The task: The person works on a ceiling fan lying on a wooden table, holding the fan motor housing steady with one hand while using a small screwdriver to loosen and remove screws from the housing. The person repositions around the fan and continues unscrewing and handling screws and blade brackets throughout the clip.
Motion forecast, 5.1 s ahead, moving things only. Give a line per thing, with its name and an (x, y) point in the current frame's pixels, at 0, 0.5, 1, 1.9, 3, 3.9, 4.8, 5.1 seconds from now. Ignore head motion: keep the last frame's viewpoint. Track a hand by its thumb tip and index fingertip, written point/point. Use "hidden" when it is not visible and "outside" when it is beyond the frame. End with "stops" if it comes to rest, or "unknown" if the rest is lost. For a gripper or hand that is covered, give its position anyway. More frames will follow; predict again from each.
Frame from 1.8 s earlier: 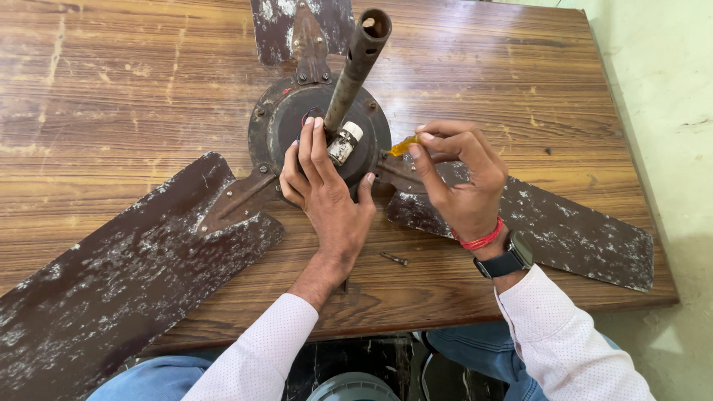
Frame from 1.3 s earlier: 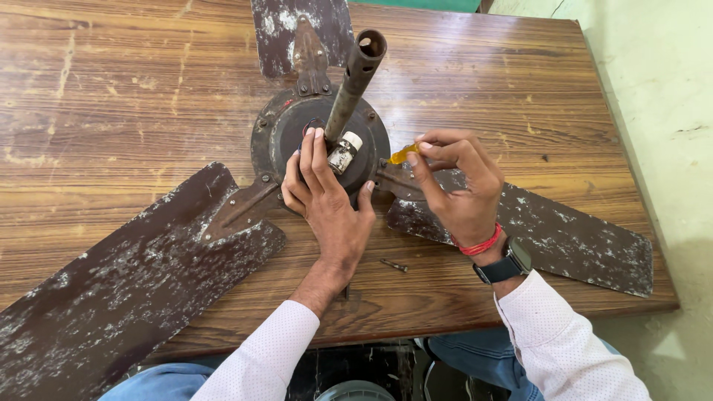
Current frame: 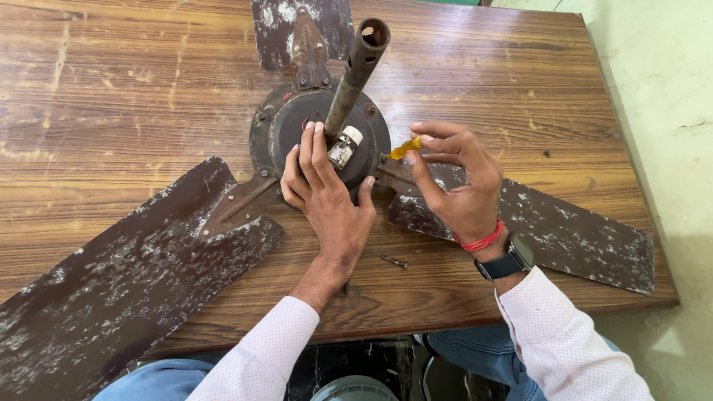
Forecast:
small yellow-handled screwdriver: (403, 149) (402, 149) (403, 148) (405, 148) (404, 150) hidden (410, 251) (390, 247)
left hand: (370, 180)/(317, 130) (371, 179)/(316, 128) (370, 179)/(316, 128) (370, 180)/(316, 129) (370, 182)/(317, 129) (374, 185)/(319, 124) (374, 187)/(318, 99) (374, 186)/(318, 102)
right hand: (411, 153)/(425, 145) (410, 154)/(424, 145) (410, 150)/(426, 136) (408, 147)/(418, 125) (406, 150)/(410, 133) (405, 163)/(408, 171) (397, 265)/(390, 251) (381, 261)/(377, 246)

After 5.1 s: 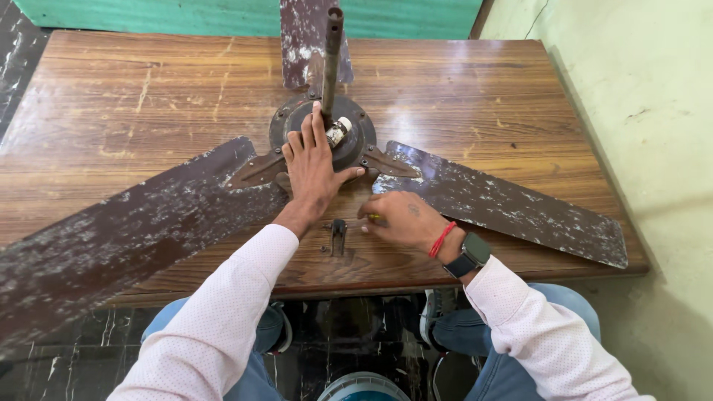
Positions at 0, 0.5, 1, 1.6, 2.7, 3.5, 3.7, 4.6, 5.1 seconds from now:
small yellow-handled screwdriver: (373, 218) (362, 211) (402, 187) hidden (386, 227) (399, 197) (400, 190) (403, 161) (394, 154)
right hand: (365, 229)/(363, 219) (349, 229)/(353, 212) (383, 201)/(388, 189) (412, 193)/(408, 178) (377, 245)/(379, 227) (379, 200)/(383, 194) (389, 189)/(394, 177) (381, 167)/(387, 150) (368, 170)/(378, 140)

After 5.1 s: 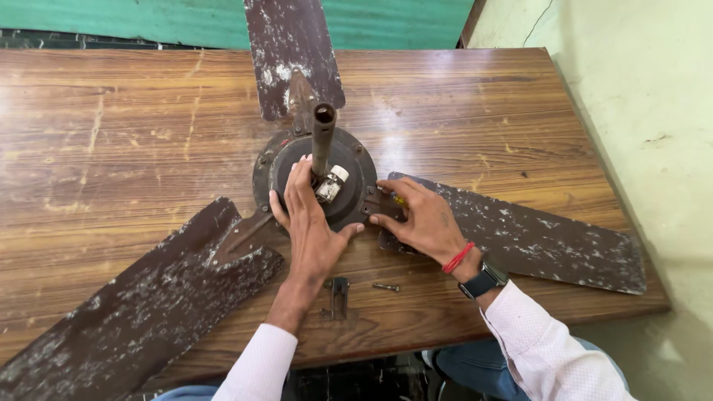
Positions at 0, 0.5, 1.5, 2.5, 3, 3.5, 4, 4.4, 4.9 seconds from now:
left hand: (366, 228)/(309, 160) (360, 216)/(308, 153) (362, 219)/(306, 149) (365, 215)/(304, 154) stops

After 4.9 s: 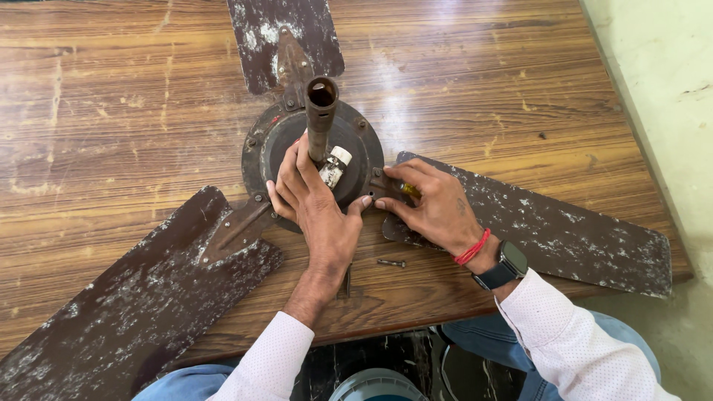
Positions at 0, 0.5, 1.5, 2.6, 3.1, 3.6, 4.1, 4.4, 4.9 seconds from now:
small yellow-handled screwdriver: (408, 188) (406, 189) (405, 188) (399, 163) (393, 165) (390, 165) (388, 166) (389, 167) (381, 174)
right hand: (377, 206)/(385, 172) (377, 205)/(385, 172) (379, 204)/(384, 172) (406, 161)/(413, 140) (400, 168)/(397, 142) (397, 169)/(384, 143) (390, 172)/(388, 139) (396, 169)/(393, 144) (393, 171)/(384, 160)

